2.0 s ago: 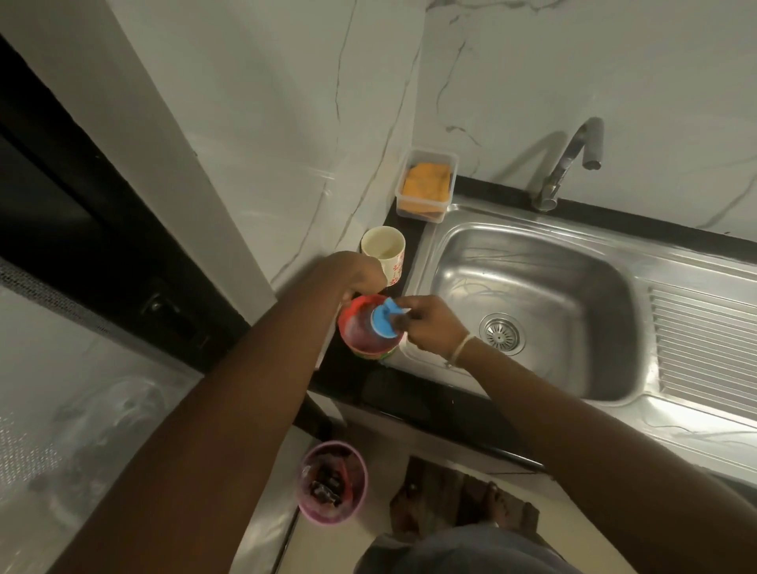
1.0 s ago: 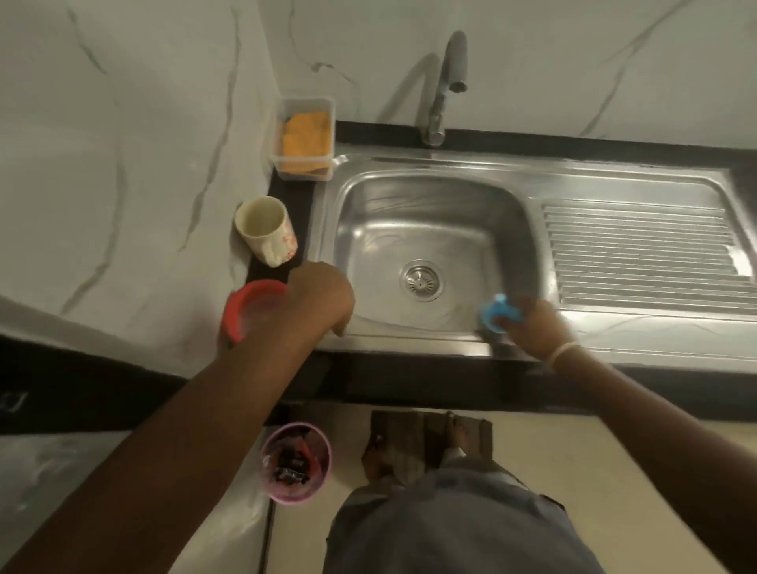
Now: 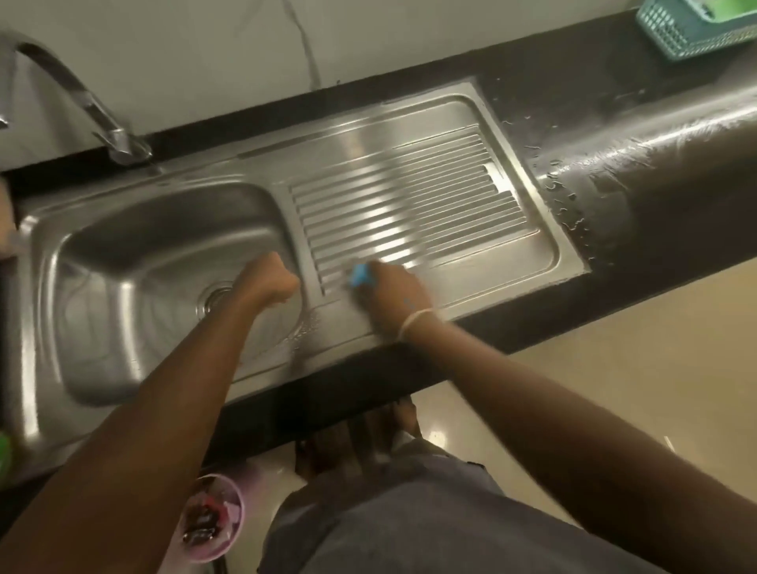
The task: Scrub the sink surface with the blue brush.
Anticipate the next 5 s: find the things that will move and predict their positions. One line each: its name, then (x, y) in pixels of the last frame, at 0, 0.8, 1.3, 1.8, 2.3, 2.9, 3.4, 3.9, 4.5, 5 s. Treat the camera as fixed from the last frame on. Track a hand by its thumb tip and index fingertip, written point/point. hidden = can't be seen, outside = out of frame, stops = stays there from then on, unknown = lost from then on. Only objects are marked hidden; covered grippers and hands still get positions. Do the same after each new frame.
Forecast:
blue scrub brush: (360, 277) (327, 323) (487, 228) (478, 225) (306, 268) (339, 239) (494, 175) (441, 180) (334, 218) (327, 209)
left hand: (291, 293)/(287, 294) (312, 305)/(299, 312) (314, 306)/(296, 308) (308, 294)/(307, 293) (302, 243)/(302, 245) (312, 266)/(303, 257) (317, 269)/(302, 255) (326, 261)/(286, 255) (317, 263)/(297, 259) (318, 260)/(301, 256)
right hand: (364, 284)/(370, 281) (324, 335)/(331, 326) (476, 242)/(493, 234) (470, 238)/(477, 229) (307, 281)/(312, 274) (338, 249)/(343, 251) (484, 188)/(490, 186) (433, 196)/(439, 190) (328, 229)/(331, 226) (325, 220)/(331, 216)

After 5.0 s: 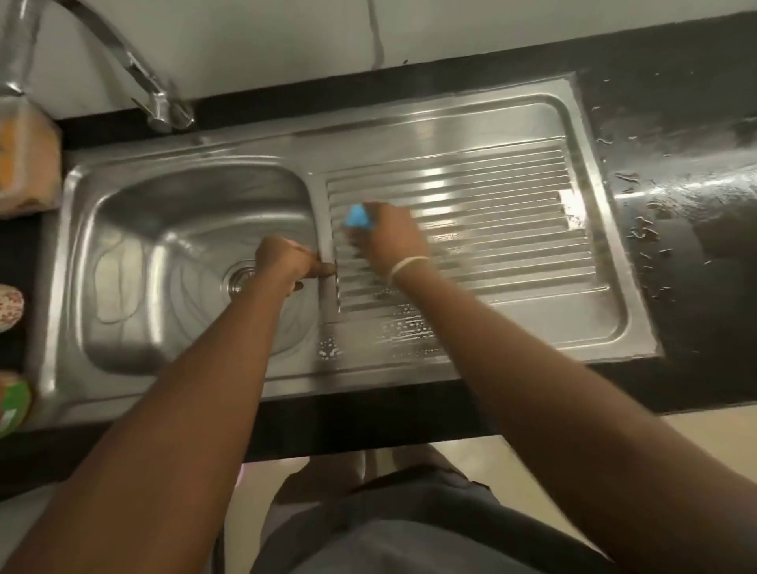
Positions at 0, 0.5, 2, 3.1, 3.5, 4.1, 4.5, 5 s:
blue scrub brush: (358, 218) (530, 195) hidden (401, 194) (494, 160) (563, 114) (328, 135) (553, 102)
left hand: (339, 271)/(323, 261) (335, 262)/(318, 263) outside (186, 358)/(164, 327) (308, 230)/(300, 238) (338, 212)/(323, 213) (337, 213)/(329, 208) (338, 212)/(321, 199)
right hand: (353, 232)/(362, 226) (501, 205)/(530, 200) outside (392, 201)/(406, 190) (491, 174)/(499, 178) (557, 123)/(567, 124) (332, 148)/(338, 139) (547, 107)/(558, 102)

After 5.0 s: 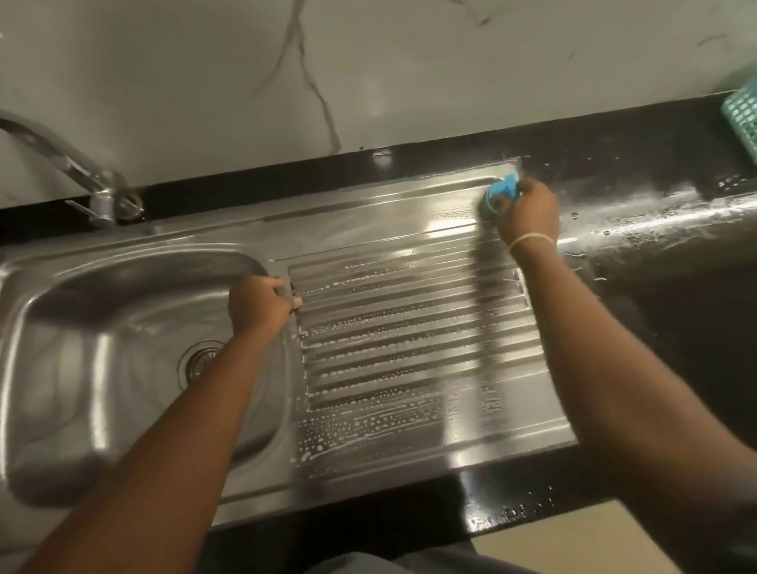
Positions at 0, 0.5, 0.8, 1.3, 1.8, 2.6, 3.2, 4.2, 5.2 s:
blue scrub brush: (503, 193) (364, 237) (474, 210) (470, 225) (187, 242) (59, 265) (152, 246) outside hidden
left hand: (302, 302)/(284, 288) (306, 301)/(274, 281) (306, 303)/(270, 281) (299, 302)/(280, 290) (210, 275)/(198, 265) (24, 319)/outside outside outside outside
right hand: (497, 198)/(507, 191) (360, 248)/(366, 232) (471, 219)/(479, 217) (462, 236)/(477, 225) (187, 246)/(198, 232) (45, 275)/(62, 257) (133, 252)/(164, 240) outside (29, 489)/(21, 495)

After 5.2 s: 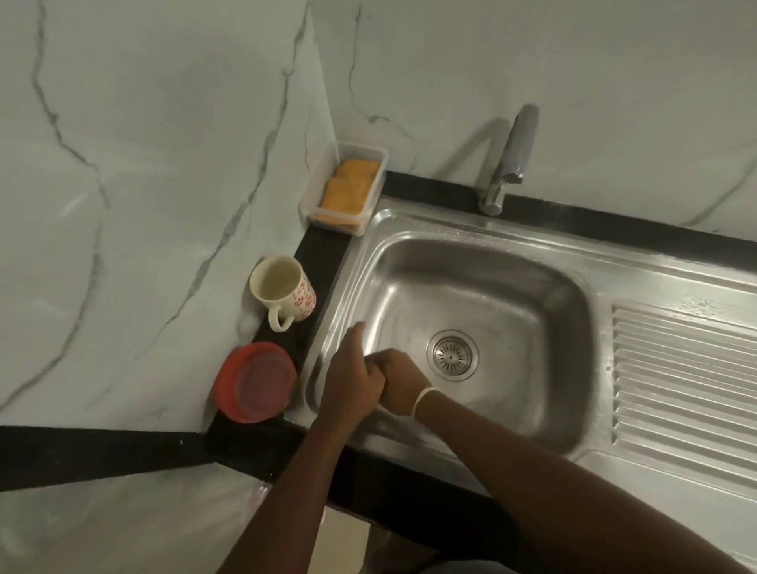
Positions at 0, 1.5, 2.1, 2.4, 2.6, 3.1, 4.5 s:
blue scrub brush: hidden (252, 367) (247, 378) (373, 370) (450, 415) (391, 391) (512, 416)
left hand: (369, 361)/(364, 318) (276, 400)/(234, 356) (286, 398)/(229, 352) (283, 401)/(227, 351) (328, 419)/(298, 364) (381, 389)/(363, 349) (439, 408)/(422, 388)
right hand: (374, 381)/(362, 381) (251, 373)/(262, 365) (235, 388)/(240, 368) (366, 369)/(377, 366) (451, 405)/(469, 419) (400, 388)/(410, 394) (517, 407)/(522, 399)

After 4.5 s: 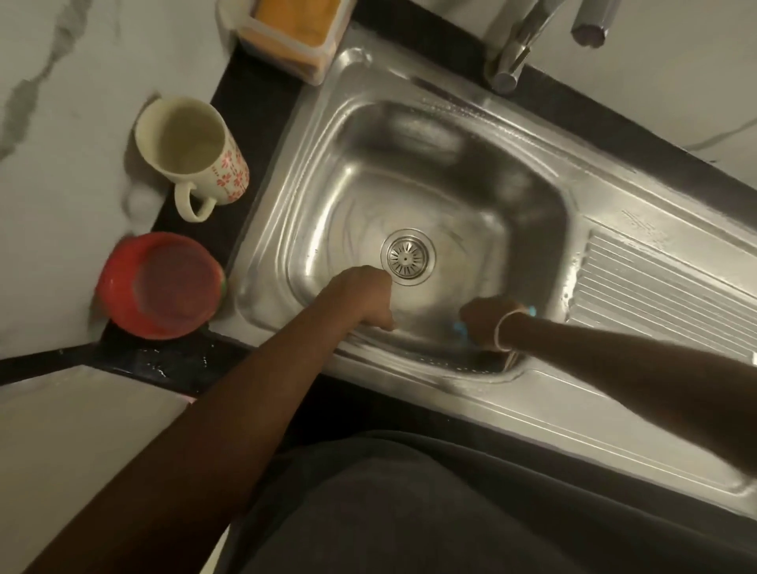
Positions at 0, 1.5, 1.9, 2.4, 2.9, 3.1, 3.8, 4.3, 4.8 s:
blue scrub brush: (464, 329) (355, 288) (342, 253) (403, 175) (371, 188) (386, 197) (429, 206) (353, 220) (471, 284)
left hand: (399, 325)/(381, 301) (353, 295)/(346, 275) (335, 246)/(332, 220) (305, 194)/(312, 179) (330, 191)/(325, 169) (328, 186)/(323, 169) (346, 196)/(346, 185) (357, 217)/(352, 206) (360, 226)/(360, 220)
right hand: (471, 322)/(476, 313) (349, 295)/(342, 277) (333, 258)/(335, 249) (403, 190)/(411, 170) (372, 207)/(382, 183) (384, 213)/(396, 192) (421, 218)/(435, 205) (336, 231)/(342, 213) (470, 295)/(489, 285)

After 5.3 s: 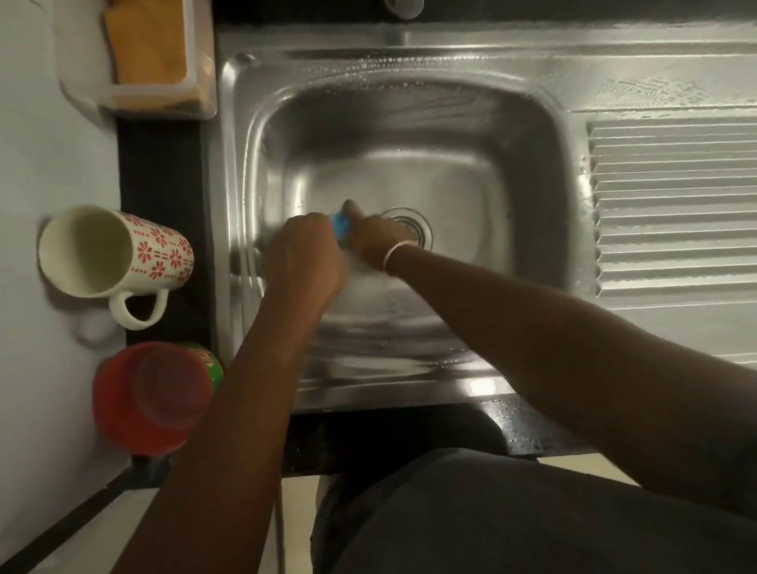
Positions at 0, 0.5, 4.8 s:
blue scrub brush: (341, 225) (483, 324) (479, 308)
left hand: (327, 248)/(324, 236) (335, 235)/(327, 222) (356, 308)/(339, 285)
right hand: (339, 235)/(347, 212) (443, 288)/(448, 274) (487, 316)/(493, 290)

